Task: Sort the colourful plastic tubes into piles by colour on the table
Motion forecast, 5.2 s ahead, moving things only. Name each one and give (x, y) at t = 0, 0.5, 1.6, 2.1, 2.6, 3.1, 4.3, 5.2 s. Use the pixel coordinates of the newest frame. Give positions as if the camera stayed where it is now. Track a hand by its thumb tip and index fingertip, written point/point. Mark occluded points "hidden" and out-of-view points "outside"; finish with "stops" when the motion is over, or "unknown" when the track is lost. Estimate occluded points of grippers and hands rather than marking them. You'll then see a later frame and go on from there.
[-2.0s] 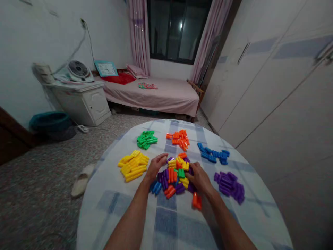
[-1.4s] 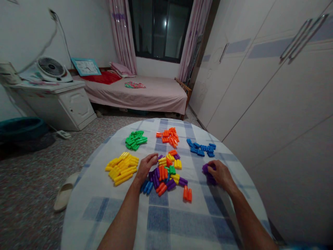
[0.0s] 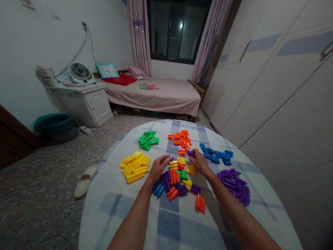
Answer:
bunch of orange tubes: (174, 177) (174, 177) (174, 177) (174, 177) (174, 177) (176, 182) (187, 141) hidden
small purple tube: (190, 153) hidden (233, 169) hidden hidden hidden hidden hidden
small purple tube: (172, 160) (173, 158) (239, 169) hidden hidden hidden hidden hidden
right hand: (190, 156)/(189, 154) (173, 161)/(171, 157) (236, 173)/(233, 169) (228, 170)/(225, 164) (182, 169)/(180, 160) (177, 186)/(172, 176) (186, 139)/(187, 136) (197, 202)/(190, 198)

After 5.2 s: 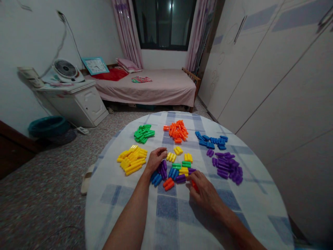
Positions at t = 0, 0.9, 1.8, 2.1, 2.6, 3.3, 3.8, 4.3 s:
orange triple tube: (195, 186) (175, 188) hidden hidden hidden hidden hidden hidden
yellow triple tube: (171, 158) (171, 158) (171, 158) (171, 158) (173, 156) (152, 152) (137, 150) hidden
yellow double tube: (178, 151) (178, 151) (178, 151) (178, 151) (178, 151) (181, 151) (138, 148) hidden
left hand: (168, 153)/(167, 149) (167, 152)/(167, 149) (168, 154)/(168, 150) (170, 155)/(171, 151) (176, 158)/(175, 153) (183, 154)/(180, 149) (139, 148)/(137, 147) (185, 154)/(185, 150)
right hand: (193, 186)/(186, 184) (172, 188)/(169, 183) (196, 158)/(194, 152) (196, 157)/(193, 151) (196, 157)/(191, 152) (196, 157)/(191, 152) (195, 157)/(190, 152) (199, 153)/(194, 150)

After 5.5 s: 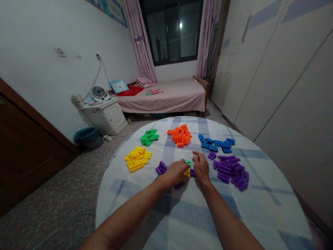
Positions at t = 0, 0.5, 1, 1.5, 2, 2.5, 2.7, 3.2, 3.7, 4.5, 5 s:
bunch of purple tubes: (162, 168) (162, 168) (162, 168) (163, 169) (177, 167) (194, 160) (193, 157) hidden hidden (210, 161) (210, 161)
blue triple tube: (174, 175) (174, 175) (174, 175) (174, 175) (174, 175) (174, 175) (184, 171) (173, 162) (174, 163) (175, 166) (176, 166)
green double tube: (177, 167) (177, 167) (177, 167) (177, 167) hidden hidden hidden (172, 158) (171, 159) (166, 161) (168, 161)
yellow triple tube: hidden (157, 148) (146, 147) hidden hidden hidden hidden hidden hidden hidden hidden
yellow triple tube: (187, 172) (158, 150) (145, 148) hidden hidden hidden hidden hidden hidden hidden hidden
left hand: (188, 178)/(187, 171) (159, 151)/(158, 145) (148, 148)/(146, 145) (161, 174)/(165, 161) (173, 167)/(171, 165) (188, 160)/(189, 157) (189, 178)/(191, 165) (177, 162)/(178, 156) (177, 159)/(177, 156) (165, 163)/(169, 156) (172, 174)/(176, 162)
right hand: (196, 155)/(192, 153) (195, 156)/(191, 153) (194, 157)/(190, 154) (194, 157)/(190, 154) (194, 157)/(190, 154) (196, 154)/(196, 150) (193, 157)/(193, 152) (185, 163)/(182, 156) (200, 160)/(197, 153) (189, 165)/(184, 157) (188, 166)/(182, 157)

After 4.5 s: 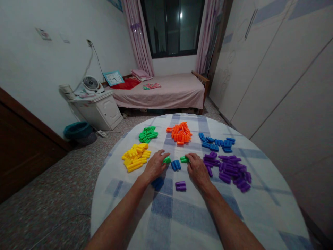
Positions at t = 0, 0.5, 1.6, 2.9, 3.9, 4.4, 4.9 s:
blue triple tube: (158, 183) hidden (194, 144) hidden hidden hidden hidden
blue triple tube: (176, 165) (177, 165) (196, 142) hidden hidden hidden hidden
green double tube: (166, 160) (169, 160) (169, 160) (185, 159) hidden hidden hidden
green double tube: (184, 160) (183, 160) hidden (186, 160) (158, 138) stops
left hand: (165, 163)/(170, 155) (173, 174)/(177, 162) (198, 139)/(197, 143) (185, 163)/(186, 158) (182, 188)/(184, 184) (177, 159)/(178, 154) (173, 159)/(176, 158)

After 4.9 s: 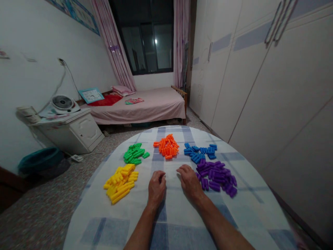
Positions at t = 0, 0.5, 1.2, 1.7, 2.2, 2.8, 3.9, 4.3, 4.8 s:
pile of purple tubes: (217, 176) (222, 178) (187, 173) (190, 180) stops
pile of blue tubes: (200, 152) (200, 152) (200, 152) (200, 152) (195, 157) (190, 161) (190, 161) (191, 162) (187, 160)
pile of yellow tubes: (121, 183) (121, 183) (121, 183) (121, 183) (121, 183) (123, 181) (164, 181) stops
pile of green tubes: (135, 153) (135, 153) (135, 153) (135, 153) (135, 153) (135, 153) (135, 153) (137, 155) (146, 162)
left hand: (163, 177)/(166, 174) (163, 177)/(165, 175) (161, 175)/(163, 173) (161, 176)/(165, 174) (161, 178)/(165, 175) (111, 171)/(113, 167) (139, 161)/(141, 155) (126, 153)/(129, 151) (139, 148)/(143, 147)
right hand: (183, 176)/(177, 172) (196, 159)/(193, 153) (197, 165)/(193, 158) (208, 148)/(204, 146) unknown

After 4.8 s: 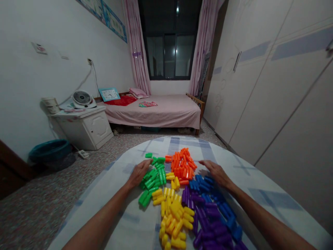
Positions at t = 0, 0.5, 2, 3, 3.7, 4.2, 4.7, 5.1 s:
pile of purple tubes: (211, 224) (211, 224) (211, 224) (211, 224) (205, 241) outside outside (185, 235)
pile of blue tubes: (209, 192) (201, 188) (224, 207) stops
pile of yellow tubes: (174, 219) (174, 219) (157, 209) (164, 226) (177, 241) outside (183, 228) outside
pile of green tubes: (153, 181) (155, 183) (156, 173) stops
pile of orange tubes: (183, 165) (182, 171) (188, 185) stops
left hand: (148, 163)/(153, 160) (166, 153)/(168, 153) outside/(187, 232) (137, 208)/(137, 192) (169, 203)/(169, 191) (168, 204)/(173, 191) (182, 239)/(173, 214) (178, 218)/(179, 203)
right hand: (202, 167)/(197, 164) (177, 149)/(177, 153) unknown

